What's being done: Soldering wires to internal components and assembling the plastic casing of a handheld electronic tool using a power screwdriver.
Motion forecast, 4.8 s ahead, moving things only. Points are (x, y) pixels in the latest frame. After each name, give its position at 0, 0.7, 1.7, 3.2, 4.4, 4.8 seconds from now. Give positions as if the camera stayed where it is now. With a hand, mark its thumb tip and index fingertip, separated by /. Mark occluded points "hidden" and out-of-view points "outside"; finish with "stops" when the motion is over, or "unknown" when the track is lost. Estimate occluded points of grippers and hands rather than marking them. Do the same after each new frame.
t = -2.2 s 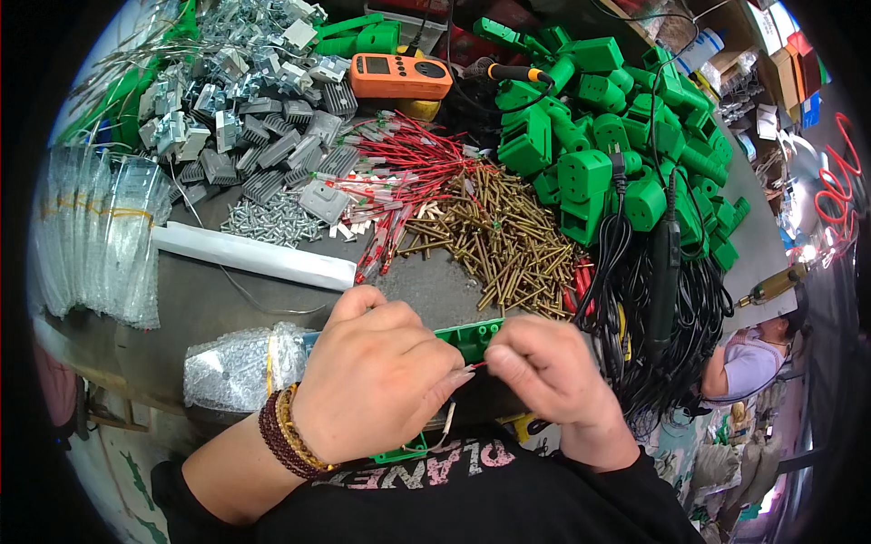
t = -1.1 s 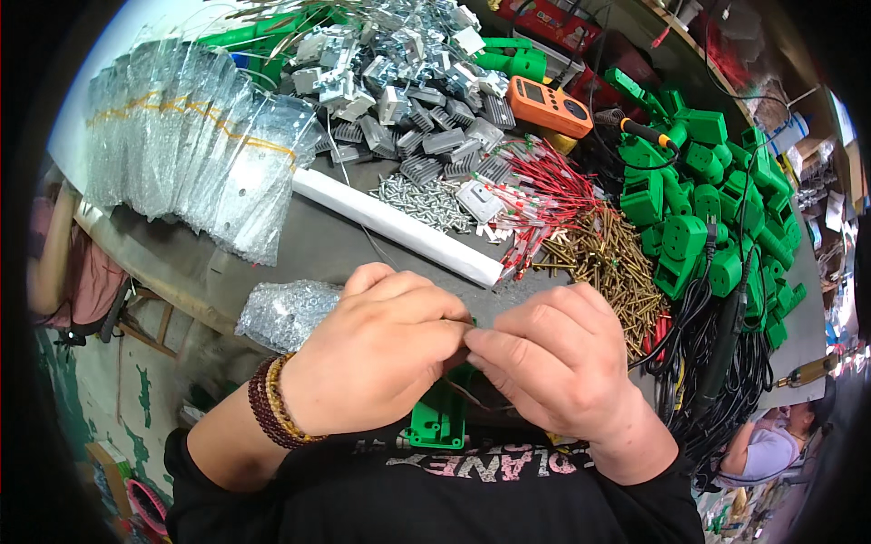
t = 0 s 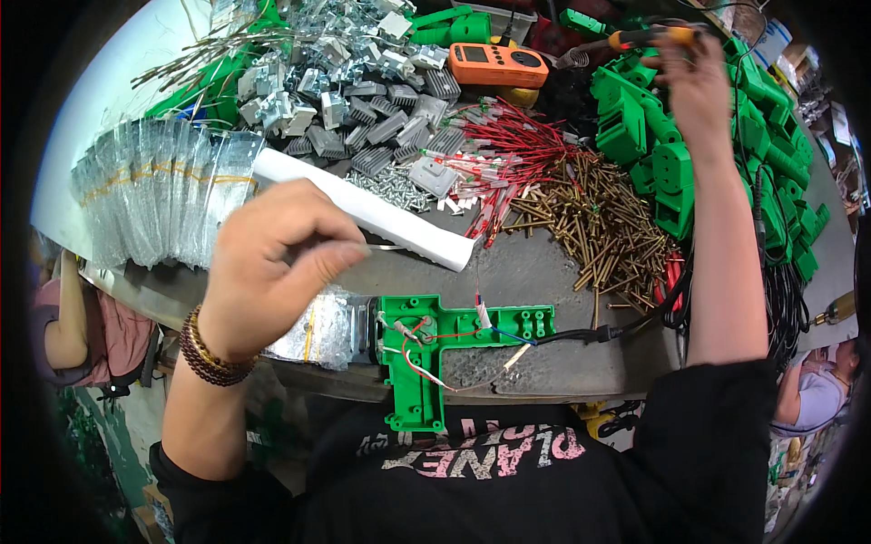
black and yellow soldering iron: (629, 39) (612, 210) (614, 209) (573, 276) (601, 235) (604, 222)
thin solder wire: (381, 248) (317, 234) (320, 219) (307, 281) (257, 285) (256, 283)
long white paper tube: (367, 211) (412, 191) stops
left hand: (352, 253)/(349, 245) (427, 295)/(425, 281) (424, 280)/(433, 272) (409, 390)/(420, 382) (371, 330)/(372, 319) (378, 304)/(376, 289)
right hand: (657, 38)/(657, 19) (684, 164)/(651, 157) (698, 172)/(659, 155) (660, 190)/(606, 173) (689, 197)/(649, 166) (695, 198)/(657, 165)

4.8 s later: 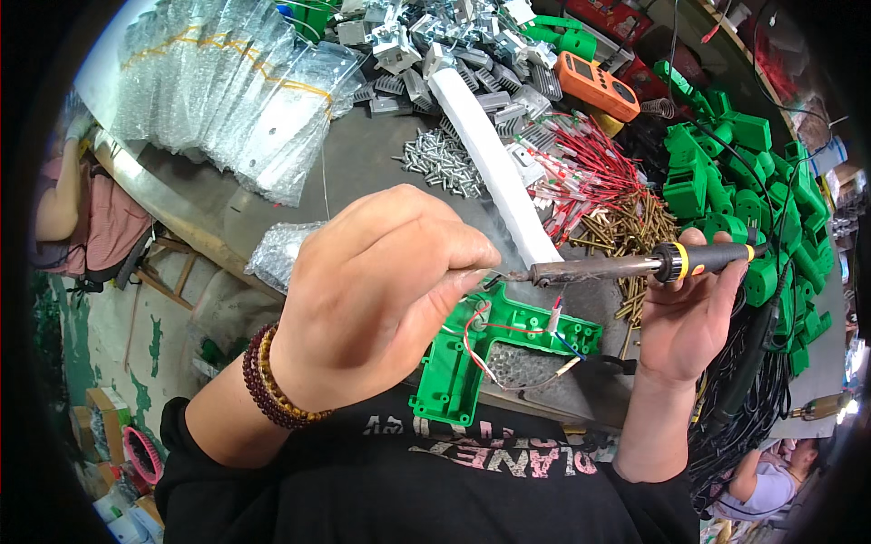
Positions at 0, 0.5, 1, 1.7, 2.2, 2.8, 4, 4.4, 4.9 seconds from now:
green tool casing with bubble-wrapped blade: (472, 320) (472, 320) (472, 320) (471, 308) (470, 306) (474, 305) (467, 303) (484, 289) (485, 298)
black and yellow soldering iron: (670, 262) (671, 263) (747, 188) (673, 115) stops
thin solder wire: (327, 201) (335, 187) (401, 178) stops
left hand: (458, 272)/(474, 254) (461, 253)/(480, 242) (353, 227)/(365, 168) (451, 370)/(483, 361) (463, 363)/(463, 351) (464, 359)/(472, 345) (403, 347)/(434, 310) (434, 325)/(449, 313) (388, 94)/(415, 83)
right hand: (743, 267)/(722, 228) (744, 267)/(723, 228) (801, 237)/(796, 211) (570, 378)/(583, 350) (567, 352)/(573, 338) (536, 359)/(535, 346) (459, 372)/(460, 351) (474, 377)/(481, 355) (459, 420)/(466, 397)

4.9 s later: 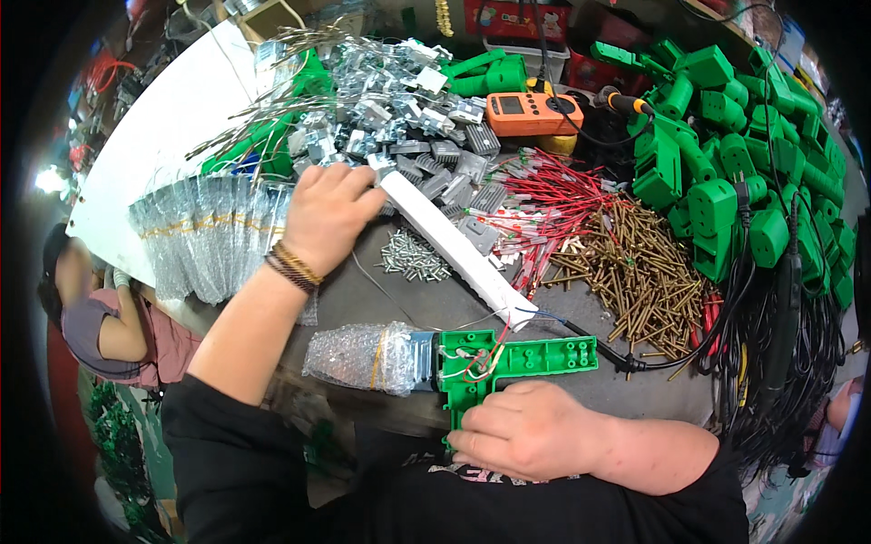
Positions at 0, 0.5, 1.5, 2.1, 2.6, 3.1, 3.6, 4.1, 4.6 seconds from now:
gray ribbed plastic piece: hidden (422, 430) (440, 438) (430, 438) (438, 433) (447, 427) stops
left hand: (359, 209)/(374, 193) (447, 470)/(442, 404) (438, 451)/(461, 400) (429, 454)/(457, 399) (543, 505)/(588, 412) (388, 173)/(382, 151) (353, 75)/(357, 84) (503, 467)/(499, 459) (428, 480)/(440, 470)
right hand: (471, 460)/(470, 441) (488, 465)/(493, 460) (492, 460)/(464, 451) (488, 467)/(488, 458) (488, 471)/(468, 441) (491, 458)/(474, 447) (514, 465)/(496, 451) (549, 484)/(505, 463) (532, 486)/(487, 467)

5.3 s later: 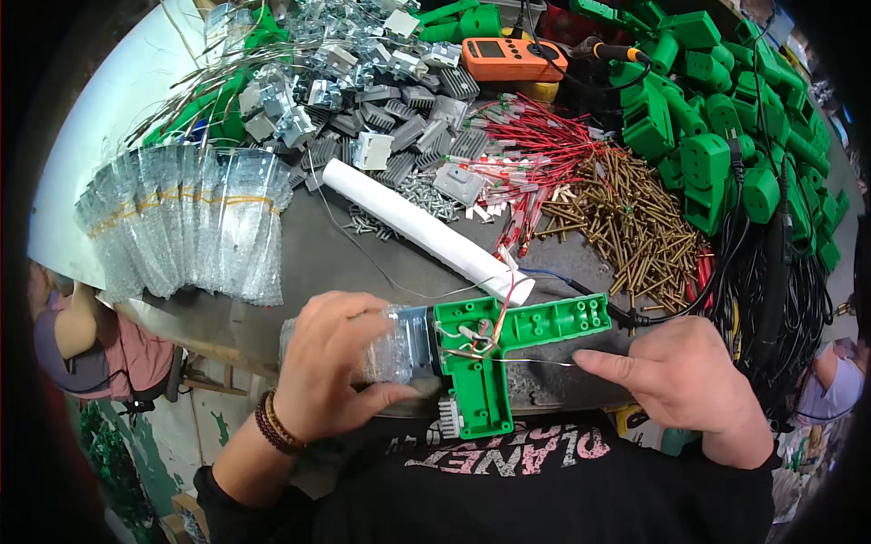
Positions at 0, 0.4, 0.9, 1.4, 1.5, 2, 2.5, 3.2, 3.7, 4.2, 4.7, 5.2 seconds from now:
green tool casing with bubble-wrapped blade: (467, 336) (470, 339) (471, 337) (465, 338) (466, 338) (466, 340) (468, 334) (456, 337) (545, 303) (554, 304) (556, 303) (493, 323)
metal thermostat with probe: hidden hidden hidden (665, 293) (661, 291) (655, 320) (630, 360) (626, 356) (626, 356) (626, 356) (626, 356) hidden
left hand: (407, 388)/(393, 323) (405, 396)/(364, 378) (403, 392)/(366, 376) (399, 393)/(361, 376) (401, 393)/(360, 376) (401, 395)/(359, 378) (403, 388)/(365, 375) (410, 389)/(407, 368) (443, 339)/(452, 304) (455, 345)/(465, 295) (449, 340)/(456, 319) (446, 339)/(442, 328)
right hand: (631, 389)/(584, 359) (605, 378)/(554, 354) (593, 363)/(557, 346) (592, 357)/(552, 338) (592, 355)/(552, 336) (573, 376)/(529, 344) (522, 404)/(494, 367) (509, 360)/(508, 356) (445, 344)/(444, 326) (436, 334)/(438, 329) (456, 339)/(459, 334) (531, 360)/(553, 331)

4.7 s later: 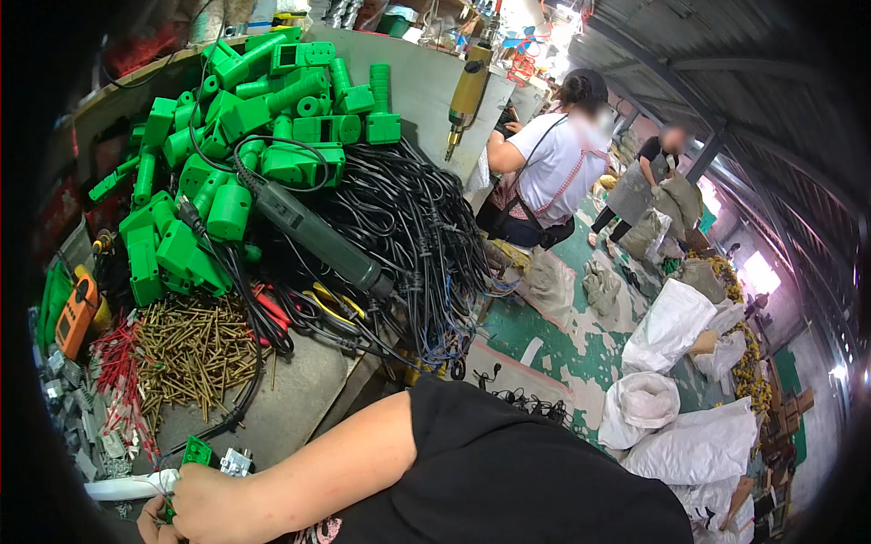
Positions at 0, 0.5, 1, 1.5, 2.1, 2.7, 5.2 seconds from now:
green tool casing with bubble-wrapped blade: (193, 462) (186, 508) (185, 508) (186, 509) (186, 509) (183, 498) hidden
metal thermostat with probe: (237, 462) hidden hidden hidden hidden (203, 530) hidden
right hand: (209, 526)/(211, 520) (241, 497)/(226, 470) (254, 494)/(234, 462) (266, 517)/(242, 486) (273, 543)/(245, 526) outside (693, 341)/(705, 346)

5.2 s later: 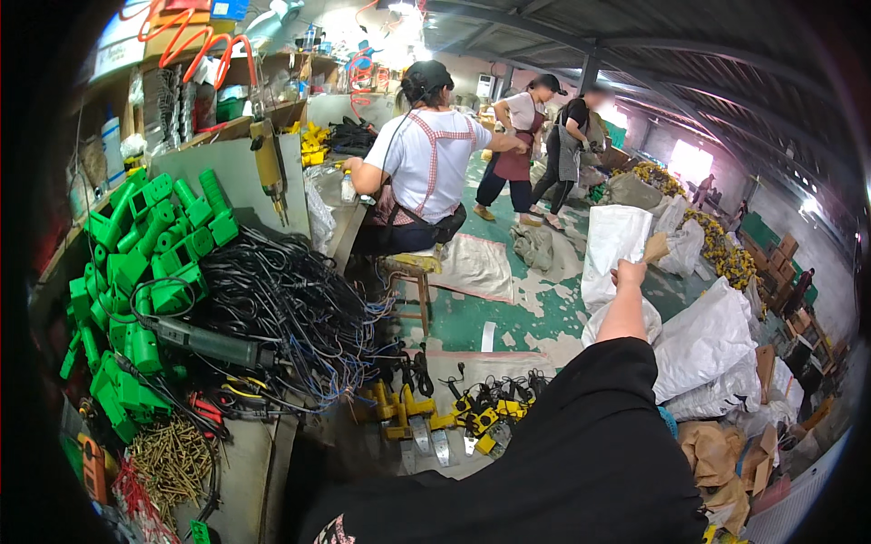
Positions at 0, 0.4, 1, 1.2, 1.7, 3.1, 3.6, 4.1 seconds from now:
right hand: (620, 263)/(638, 261) (609, 253)/(626, 251) outside/(250, 536) outside outside outside outside (139, 461)/(129, 455)

